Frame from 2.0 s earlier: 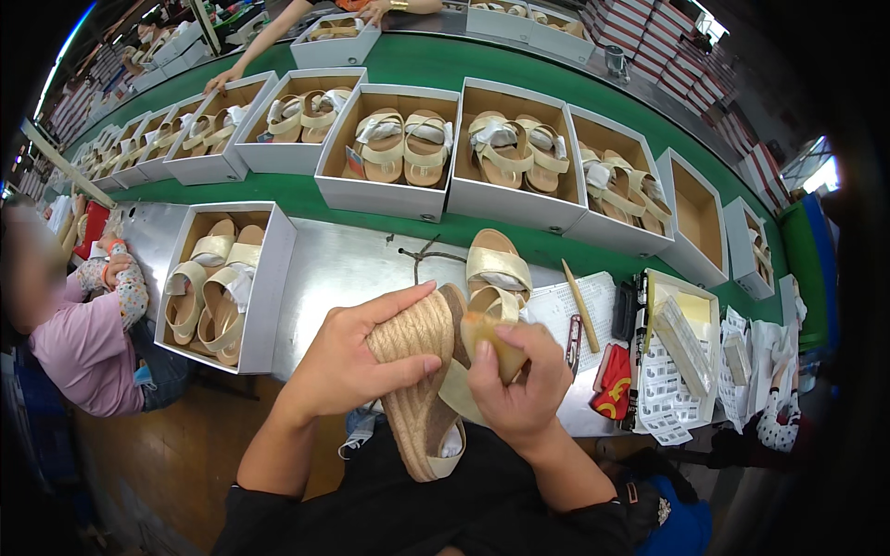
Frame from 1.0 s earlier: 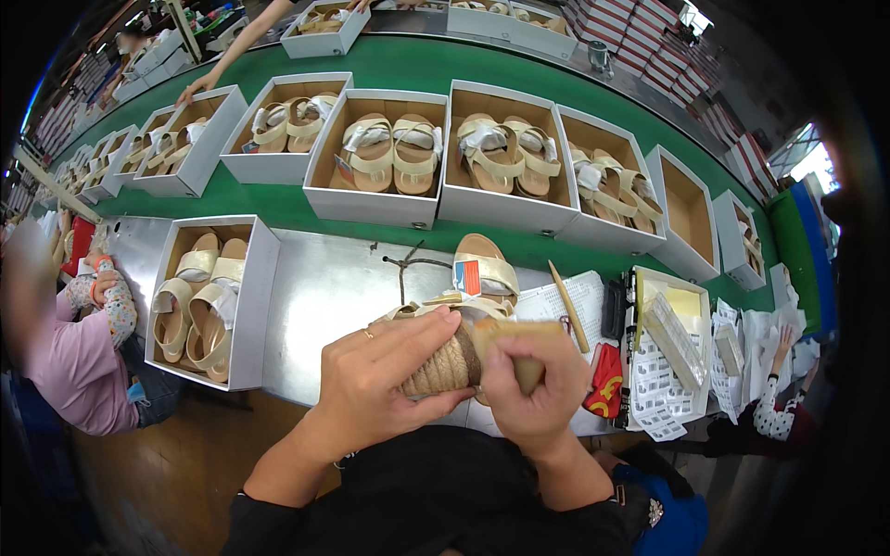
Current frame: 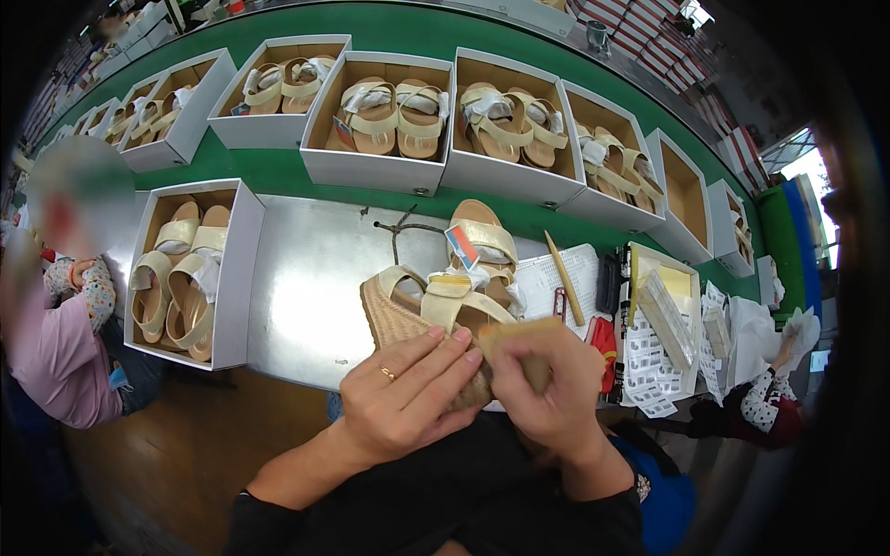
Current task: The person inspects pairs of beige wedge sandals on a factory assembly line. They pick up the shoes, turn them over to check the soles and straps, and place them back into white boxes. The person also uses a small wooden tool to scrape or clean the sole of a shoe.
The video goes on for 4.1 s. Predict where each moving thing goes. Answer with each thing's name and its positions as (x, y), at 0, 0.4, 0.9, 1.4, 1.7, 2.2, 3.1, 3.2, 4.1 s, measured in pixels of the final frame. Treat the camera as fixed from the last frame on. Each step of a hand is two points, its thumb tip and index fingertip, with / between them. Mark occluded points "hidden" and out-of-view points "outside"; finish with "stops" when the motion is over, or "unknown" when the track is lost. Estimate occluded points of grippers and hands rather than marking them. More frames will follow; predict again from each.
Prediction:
beige wedge sandal: (428, 331) (433, 333) (408, 336) (414, 326) (411, 325) (413, 323) (423, 321) (421, 320) (401, 301)
tan rubber cleaning block: (517, 347) (542, 375) (537, 326) (523, 356) (493, 337) (488, 349) (527, 330) (506, 350) (549, 317)
left hand: (469, 391)/(470, 352) (465, 392)/(460, 352) (468, 393)/(469, 350) (467, 392)/(467, 350) (459, 393)/(459, 355) (457, 395)/(463, 361) (452, 374)/(442, 329) (452, 375)/(441, 330) (416, 394)/(399, 373)
right hand: (492, 353)/(503, 340) (515, 386)/(532, 374) (508, 342)/(521, 333) (500, 365)/(518, 359) (470, 333)/(482, 325) (466, 352)/(480, 342) (513, 344)/(527, 332) (483, 370)/(500, 356) (536, 324)/(549, 308)

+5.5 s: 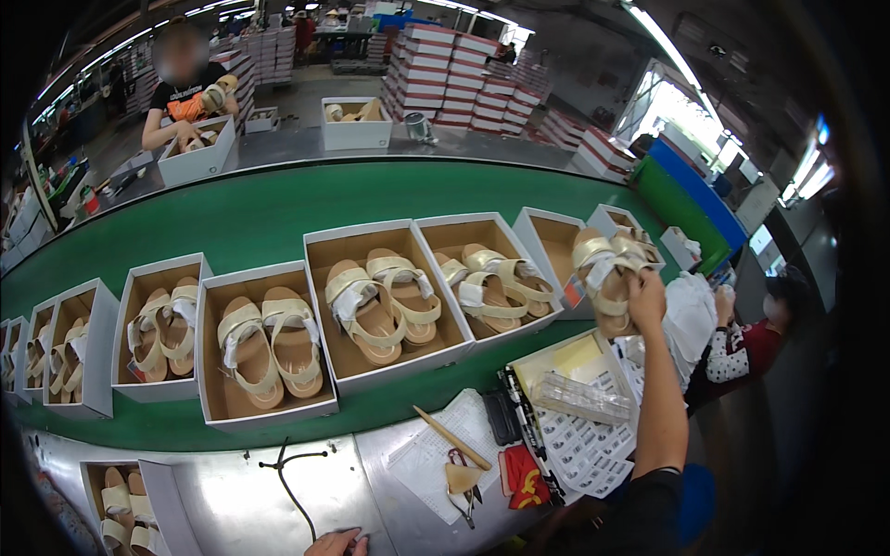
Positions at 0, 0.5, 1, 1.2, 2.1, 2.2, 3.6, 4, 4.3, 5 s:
beige wedge sandal: (601, 282) (577, 249) stops
beige wedge sandal: (633, 267) (595, 248) stops
beige wedge sandal: (476, 295) (476, 295) (476, 295) (476, 295) (476, 295) (323, 302) (305, 537) (315, 537) (299, 538) (304, 545)
beige wedge sandal: (513, 279) (513, 279) (513, 279) (513, 279) (513, 279) (375, 280) (343, 531) (343, 531) (343, 531) (364, 529)
white shoe box: (489, 278) (489, 271) (491, 271) (459, 277) (363, 298) stops
white shoe box: (385, 306) (387, 297) (377, 299) (342, 307) (235, 327) stops
white shoe box: (266, 347) (266, 347) (262, 342) (225, 350) (140, 359) stops
left hand: (364, 539)/(359, 531) (351, 509)/(343, 497) (301, 466)/(282, 450) (285, 477)/(268, 462) (289, 477)/(274, 467) (286, 478)/(271, 469) outside/(283, 539) outside/(289, 542) outside/(278, 538) (338, 516)/(352, 513)
right hand: (630, 275)/(634, 275) (474, 305)/(475, 290) (458, 318)/(452, 300) (423, 324)/(417, 305) (352, 280)/(381, 289) (339, 299)/(368, 309) outside/(331, 520) (375, 553)/(351, 519) (400, 529)/(406, 486) (394, 526)/(396, 496)

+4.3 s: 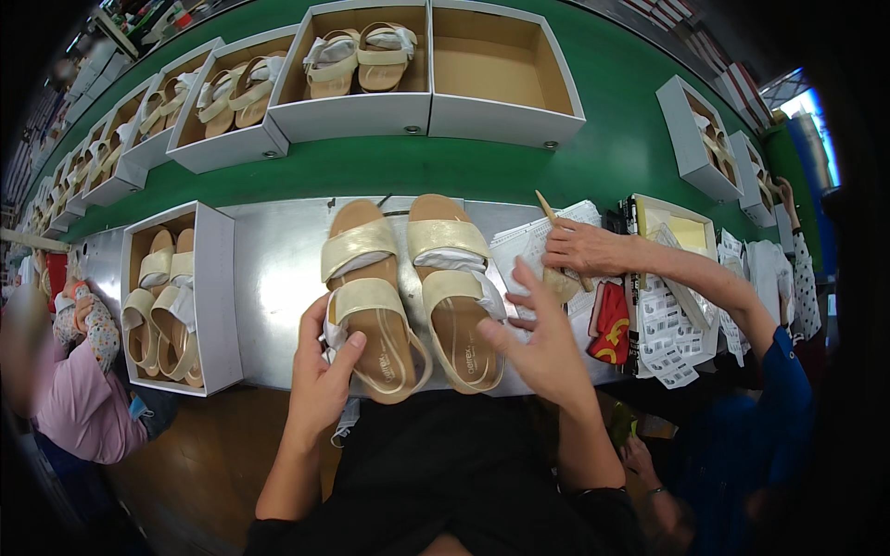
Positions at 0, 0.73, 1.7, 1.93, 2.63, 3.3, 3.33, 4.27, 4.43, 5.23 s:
beige wedge sandal: (370, 299) (371, 311) (371, 311) (371, 311) (371, 311) (376, 277) (378, 274) (388, 298) (386, 300) (411, 286)
beige wedge sandal: (455, 292) (455, 293) (483, 287) (478, 284) (479, 280) (499, 268) (499, 266) (508, 298) (511, 295) (550, 282)
left hand: (356, 332)/(343, 297) (427, 281)/(441, 285) (292, 328)/(291, 330) (296, 435)/(293, 432) (307, 413)/(303, 419) (346, 303)/(379, 286) (347, 305)/(382, 287) (335, 327)/(388, 301) (339, 328)/(390, 300) (508, 373)/(523, 349)
right hand: (497, 310)/(516, 264) (482, 314)/(491, 285) (518, 308)/(519, 286) (515, 301)/(519, 275) (512, 352)/(516, 304) (525, 290)/(482, 279) (525, 292)/(481, 281) (536, 321)/(478, 302) (538, 322)/(477, 300) (567, 326)/(506, 290)

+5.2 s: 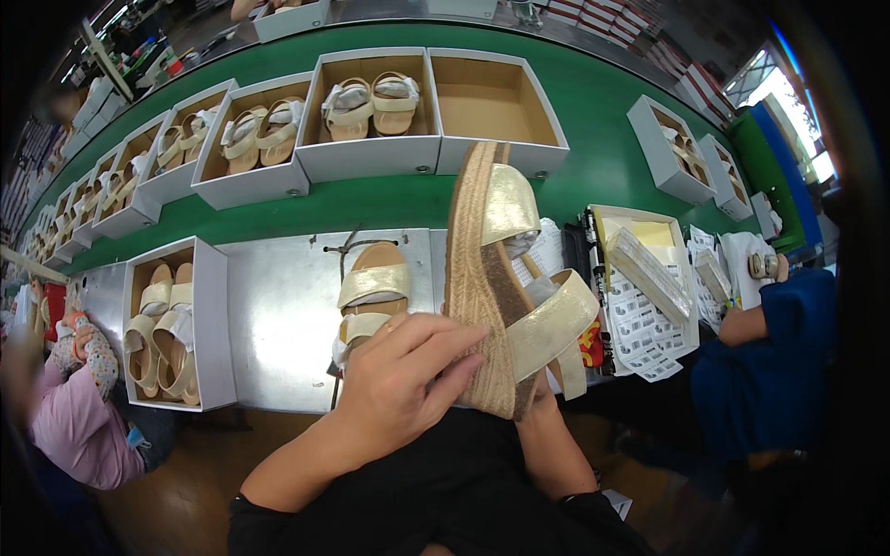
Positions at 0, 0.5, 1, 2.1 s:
beige wedge sandal: (503, 285) (481, 291) (352, 310) (348, 260)
small metal nippers: hidden hidden (531, 330) (510, 323)
left hand: (466, 361)/(474, 335) (422, 334)/(420, 333) (267, 285)/(303, 255) (279, 278)/(296, 251)
right hand: (528, 325)/(471, 302) (512, 327)/(471, 303) (400, 345)/(374, 308) (525, 299)/(505, 309)

